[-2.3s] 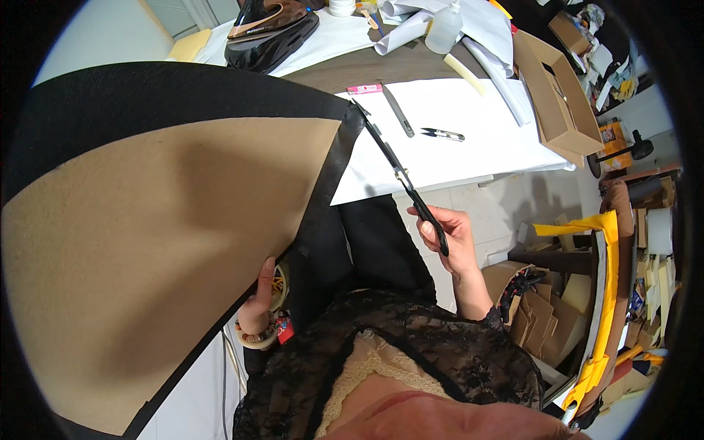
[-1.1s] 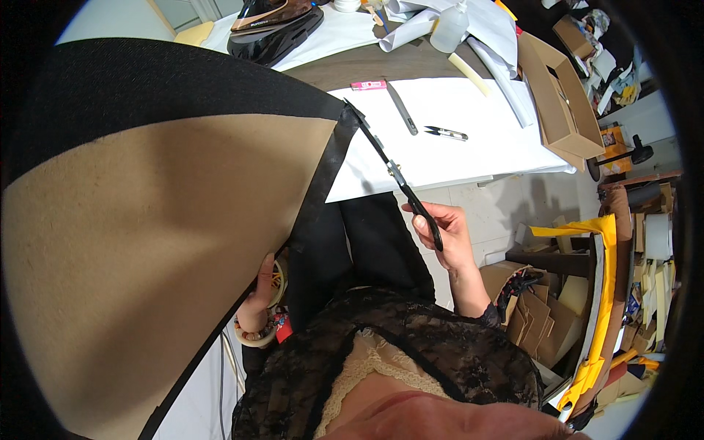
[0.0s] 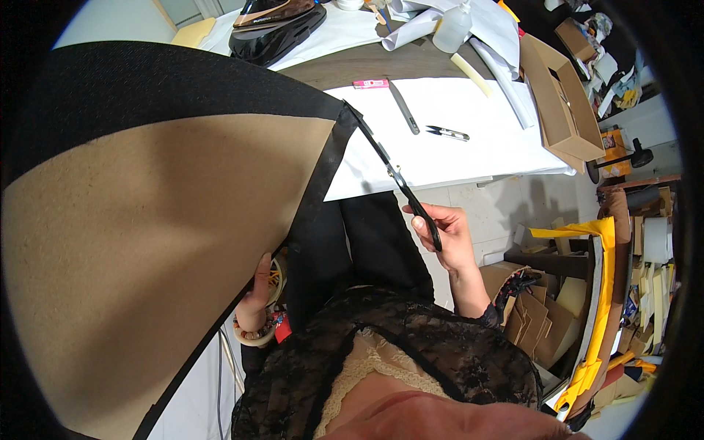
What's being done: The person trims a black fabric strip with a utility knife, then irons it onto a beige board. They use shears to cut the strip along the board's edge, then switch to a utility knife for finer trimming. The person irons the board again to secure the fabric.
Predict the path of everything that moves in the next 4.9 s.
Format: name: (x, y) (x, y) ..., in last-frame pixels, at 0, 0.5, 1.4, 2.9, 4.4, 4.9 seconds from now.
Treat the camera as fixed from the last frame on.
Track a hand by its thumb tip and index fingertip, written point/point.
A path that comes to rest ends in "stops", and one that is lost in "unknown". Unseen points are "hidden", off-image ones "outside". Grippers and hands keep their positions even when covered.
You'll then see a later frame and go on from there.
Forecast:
beige board with black fabric border: (152, 231) (152, 232) (154, 237) (273, 186) (301, 160) (303, 158)
large black-handled shears: (396, 174) (394, 173) (394, 175) (445, 153) (429, 197) (371, 220)
left hand: (264, 258)/(253, 246) (264, 259)/(251, 246) (263, 260)/(251, 248) (255, 251)/(252, 226) (306, 207)/(308, 210) (269, 222)/(272, 224)
right hand: (412, 220)/(406, 209) (412, 220)/(405, 209) (413, 220)/(404, 211) (421, 197)/(434, 189) (449, 231)/(461, 209) (414, 240)/(407, 216)

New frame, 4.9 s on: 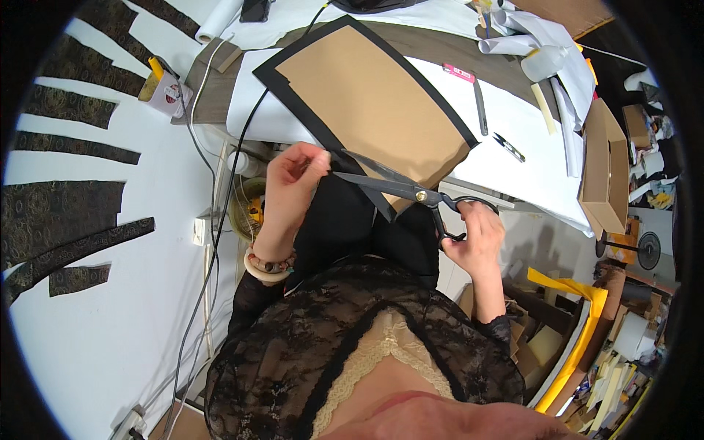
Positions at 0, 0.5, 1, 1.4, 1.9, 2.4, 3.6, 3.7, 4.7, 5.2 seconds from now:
large black-handled shears: (421, 196) (397, 197) (380, 202) (377, 204) (385, 206) (389, 206) (373, 180) (377, 183) (376, 204) (379, 205)
grey utility knife: (481, 108) (481, 108) (481, 108) (481, 108) (481, 108) (481, 108) (483, 100) (481, 100) (463, 164) (465, 175)
left hand: (327, 156)/(329, 160) (250, 195)/(258, 205) (248, 208)/(245, 205) (278, 181)/(286, 178) (297, 181)/(301, 180) (295, 180)/(301, 178) (378, 160)/(386, 177) (384, 161)/(392, 180) (396, 194)/(388, 216) (400, 194)/(393, 216)
right hand: (452, 231)/(459, 205) (428, 224)/(433, 204) (414, 226)/(417, 203) (415, 230)/(413, 204) (422, 230)/(422, 207) (423, 230)/(426, 209) (484, 107)/(496, 109) (481, 106)/(493, 109) (479, 186)/(477, 158) (482, 189)/(483, 159)

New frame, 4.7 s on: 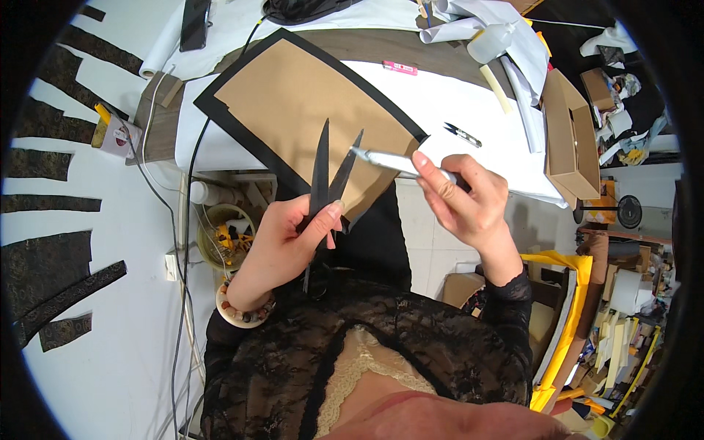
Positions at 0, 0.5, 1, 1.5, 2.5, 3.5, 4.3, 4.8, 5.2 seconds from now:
large black-handled shears: (320, 220) (323, 221) (308, 229) (289, 242) (287, 245) (245, 270) (235, 279) stops
grey utility knife: (401, 164) (403, 175) (366, 185) (326, 192) (318, 198) (241, 211) (222, 213) (217, 206) (212, 205)
left hand: (337, 208)/(335, 230) (342, 207)/(340, 230) (320, 208)/(322, 232) (295, 219)/(307, 241) (297, 227)/(303, 251) (244, 251)/(260, 272) (235, 262)/(249, 281) unknown
right hand: (427, 182)/(416, 155) (430, 185)/(422, 155) (384, 197)/(358, 172) (352, 199)/(310, 197) (348, 205)/(307, 201) (281, 205)/(243, 209) (260, 207)/(228, 212) (258, 209)/(227, 215) (249, 211)/(222, 213)

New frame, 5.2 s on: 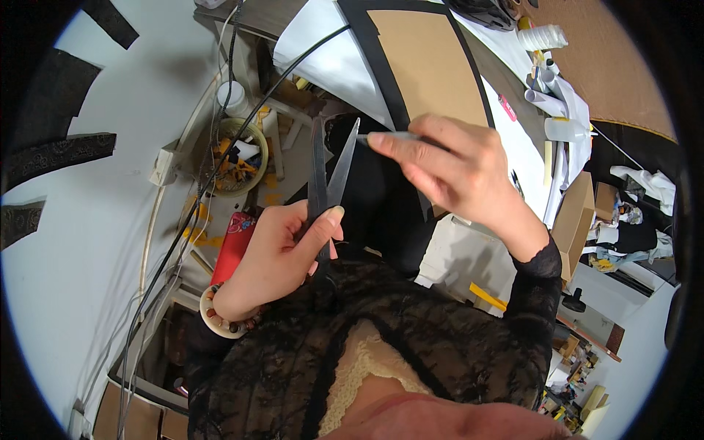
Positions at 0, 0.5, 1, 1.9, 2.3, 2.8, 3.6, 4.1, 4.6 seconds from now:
large black-handled shears: (320, 231) (319, 231) (318, 231) (294, 207) (288, 183) (300, 191) (272, 197) (292, 218) (296, 221)
grey utility knife: (409, 139) (405, 155) (408, 132) (402, 131) (379, 170) (373, 114) (360, 109) (377, 153) (375, 172)
right hand: (407, 164)/(379, 147) (406, 173)/(377, 155) (409, 163)/(382, 141) (397, 151)/(371, 132) (385, 182)/(376, 166) (329, 132)/(327, 125) (371, 126)/(364, 88) (382, 166)/(371, 140) (388, 186)/(369, 160)

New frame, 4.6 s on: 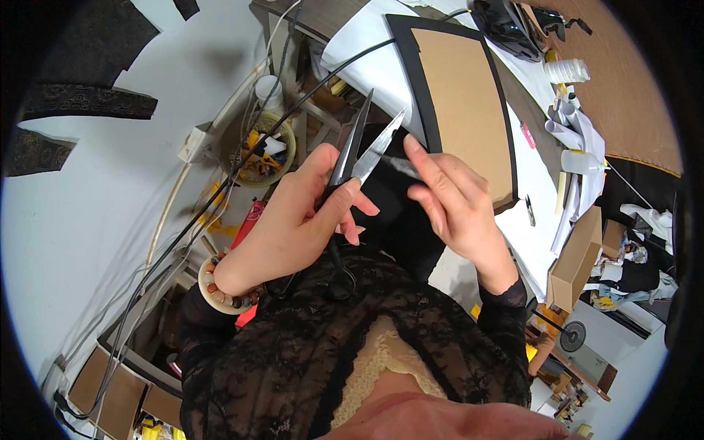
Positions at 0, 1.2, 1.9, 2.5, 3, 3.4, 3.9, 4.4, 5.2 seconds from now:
grey utility knife: (409, 169) (421, 178) (416, 185) (421, 160) (419, 181) (418, 182) (418, 179) (414, 181) (422, 176)
left hand: (355, 184)/(358, 176) (356, 184)/(358, 174) (361, 187)/(360, 183) (361, 186)/(361, 177) (365, 192)/(364, 184) (366, 194)/(362, 187) (366, 197)/(363, 189) stops
right hand: (418, 184)/(407, 156) (423, 194)/(422, 164) (436, 209)/(390, 176) (439, 195)/(402, 160) (417, 195)/(381, 175) (418, 198)/(380, 175) (426, 193)/(388, 167) (420, 198)/(383, 176) (423, 201)/(385, 176)

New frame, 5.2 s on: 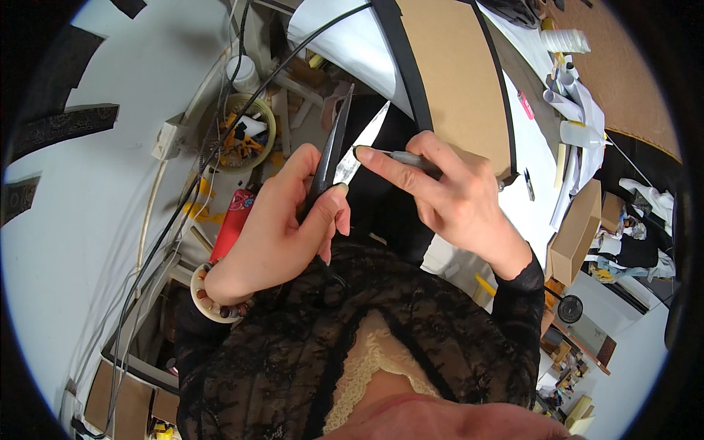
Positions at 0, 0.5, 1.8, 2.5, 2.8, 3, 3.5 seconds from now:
large black-handled shears: (313, 209) (314, 214) (313, 216) (281, 183) (294, 181) (261, 168) (297, 173)
grey utility knife: (409, 159) (409, 176) (426, 139) (398, 176) (392, 195) (400, 192) (407, 190)
left hand: (344, 194)/(341, 184) (342, 198)/(337, 189) (338, 201)/(332, 191) (329, 164)/(324, 134) (343, 155)/(334, 154) (305, 128)/(304, 144) (349, 156)/(344, 166)
right hand: (412, 187)/(365, 163) (418, 187)/(368, 163) (440, 162)/(387, 132) (403, 158)/(371, 106) (390, 169)/(354, 120) (407, 163)/(358, 133) (422, 159)/(358, 146)

